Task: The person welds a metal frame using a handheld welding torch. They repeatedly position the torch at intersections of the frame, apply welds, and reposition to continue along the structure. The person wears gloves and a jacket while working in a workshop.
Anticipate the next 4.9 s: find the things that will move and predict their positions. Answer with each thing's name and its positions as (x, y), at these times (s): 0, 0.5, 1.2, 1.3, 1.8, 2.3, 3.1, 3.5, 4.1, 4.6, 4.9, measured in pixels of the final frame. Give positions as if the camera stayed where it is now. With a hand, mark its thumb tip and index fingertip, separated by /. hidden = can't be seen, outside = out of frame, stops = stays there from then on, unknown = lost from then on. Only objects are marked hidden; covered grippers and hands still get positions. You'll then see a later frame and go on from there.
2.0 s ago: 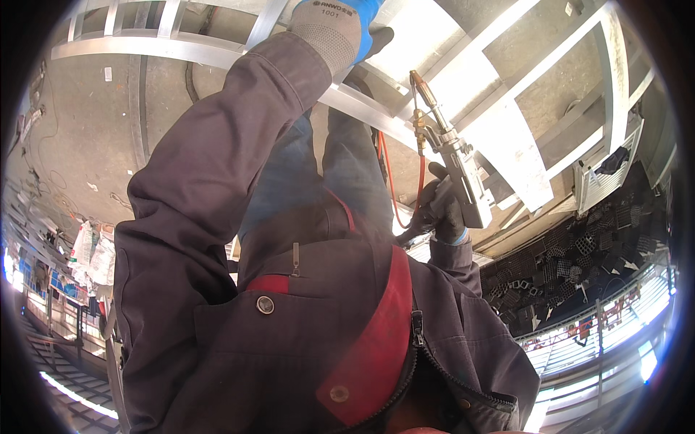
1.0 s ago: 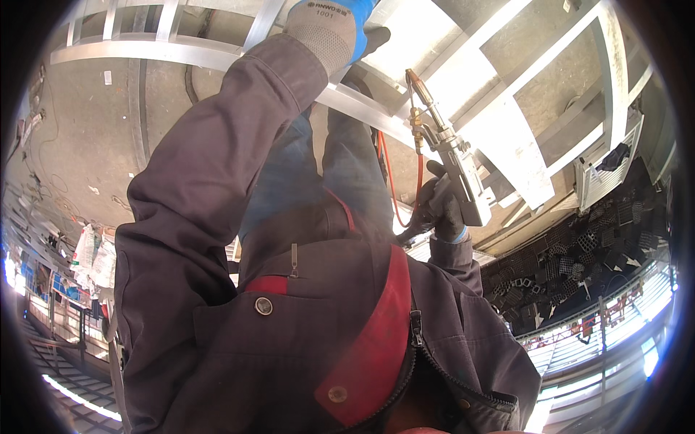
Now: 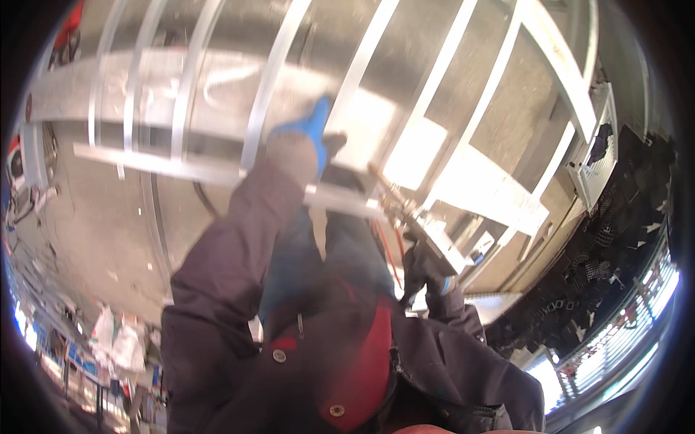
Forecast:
handheld welding torch: (428, 228) (421, 224) (429, 226) (429, 227) (484, 235) (420, 189) (397, 170) (396, 165) stops
left hand: (344, 139)/(325, 99) (338, 138)/(320, 101) (337, 134)/(325, 89) (335, 134)/(327, 88) (334, 138)/(338, 92) (325, 144)/(341, 94) (332, 147)/(345, 96) (334, 145)/(346, 95) stops
right hand: (421, 252)/(410, 231) (415, 255)/(406, 235) (428, 263)/(414, 238) (432, 262)/(416, 238) (493, 272)/(470, 248) (441, 227)/(433, 216) (417, 199)/(411, 187) (420, 196)/(414, 184) (430, 198)/(421, 178) stops

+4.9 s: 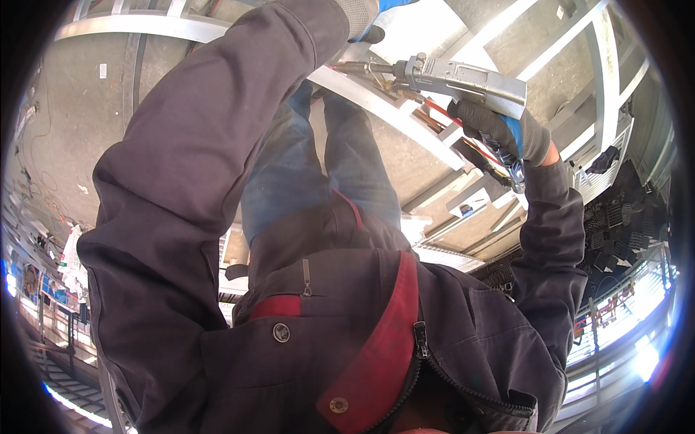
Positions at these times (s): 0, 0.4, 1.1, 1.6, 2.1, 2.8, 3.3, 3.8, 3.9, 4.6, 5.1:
handheld welding torch: (445, 78) (447, 78) (451, 81) (453, 85) (465, 108) (483, 194) (460, 185) (454, 158) (444, 153) (444, 128) (432, 119)
left hand: (385, 35)/outside (384, 36)/outside (384, 36)/outside (384, 35)/outside (383, 34)/outside (360, 36)/outside (362, 39)/outside outside outside (306, 4)/outside (300, 4)/outside
right hand: (469, 123)/(462, 107) (462, 115)/(461, 110) (465, 119)/(468, 111) (469, 124)/(469, 115) (477, 151)/(473, 140) (476, 227)/(458, 205) (453, 223)/(434, 186) (432, 219)/(414, 172) (423, 209)/(406, 168) (418, 173)/(399, 140) (407, 162)/(387, 134)

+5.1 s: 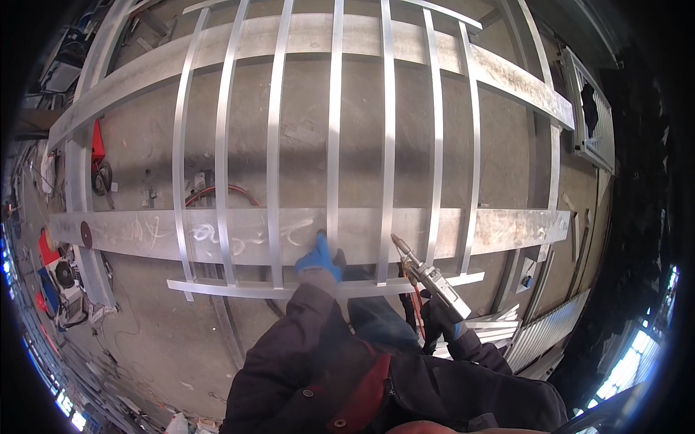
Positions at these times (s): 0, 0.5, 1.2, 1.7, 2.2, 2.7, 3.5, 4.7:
handheld welding torch: (435, 282) (434, 283) (435, 283) (444, 270) (438, 194) (441, 194) (436, 201) (436, 201)
aluminium crossbar: (335, 130) (334, 132) (334, 134) (333, 202) (332, 239) (332, 239) (333, 139) (337, 142)
left hand: (339, 253)/(317, 231) (338, 253)/(318, 231) (340, 266)/(313, 240) (332, 260)/(311, 240) (319, 250)/(310, 236) (311, 286)/(308, 274) (333, 305)/(330, 288) (333, 295)/(335, 289)
right hand: (437, 309)/(423, 298) (436, 311)/(422, 302) (435, 309)/(420, 302) (446, 297)/(434, 291) (428, 218)/(423, 210) (429, 226)/(439, 223) (325, 230)/(349, 201) (330, 221)/(351, 192)

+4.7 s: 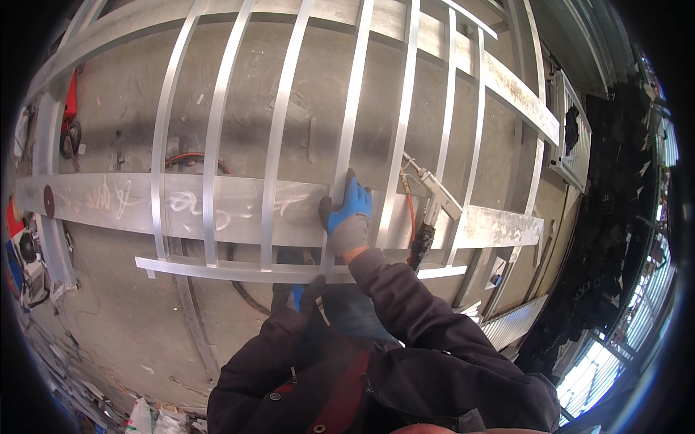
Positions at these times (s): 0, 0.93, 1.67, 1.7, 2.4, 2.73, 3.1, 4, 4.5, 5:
aluminium crossbar: (350, 117) (351, 107) (350, 111) (351, 111) (349, 115) (340, 189) (338, 215) (331, 220) stops
right hand: (327, 200)/(353, 172) (317, 258)/(338, 255) (316, 264)/(332, 258) (316, 265)/(332, 258) (317, 262)/(332, 256) (322, 260)/(339, 257) (326, 253)/(344, 256) (328, 253)/(340, 251) (317, 244)/(344, 242) (320, 241)/(343, 239)

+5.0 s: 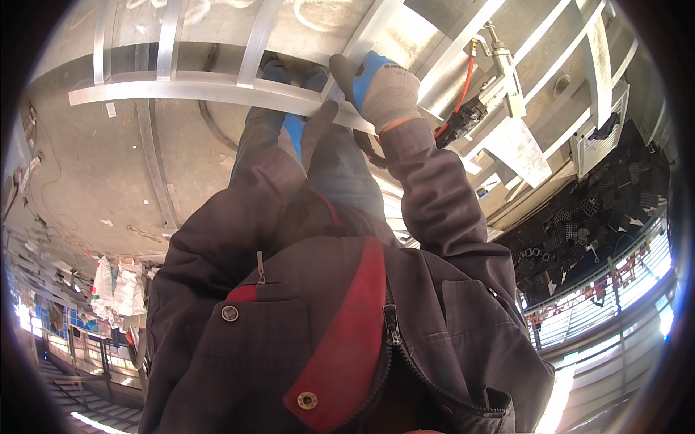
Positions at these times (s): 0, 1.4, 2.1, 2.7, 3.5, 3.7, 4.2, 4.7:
right hand: (336, 62)/(365, 72) (335, 62)/(362, 77) (329, 61)/(363, 76) (329, 61)/(360, 81) (330, 62)/(362, 79) (331, 63)/(364, 75) (351, 53)/(372, 60) (343, 56)/(369, 63)

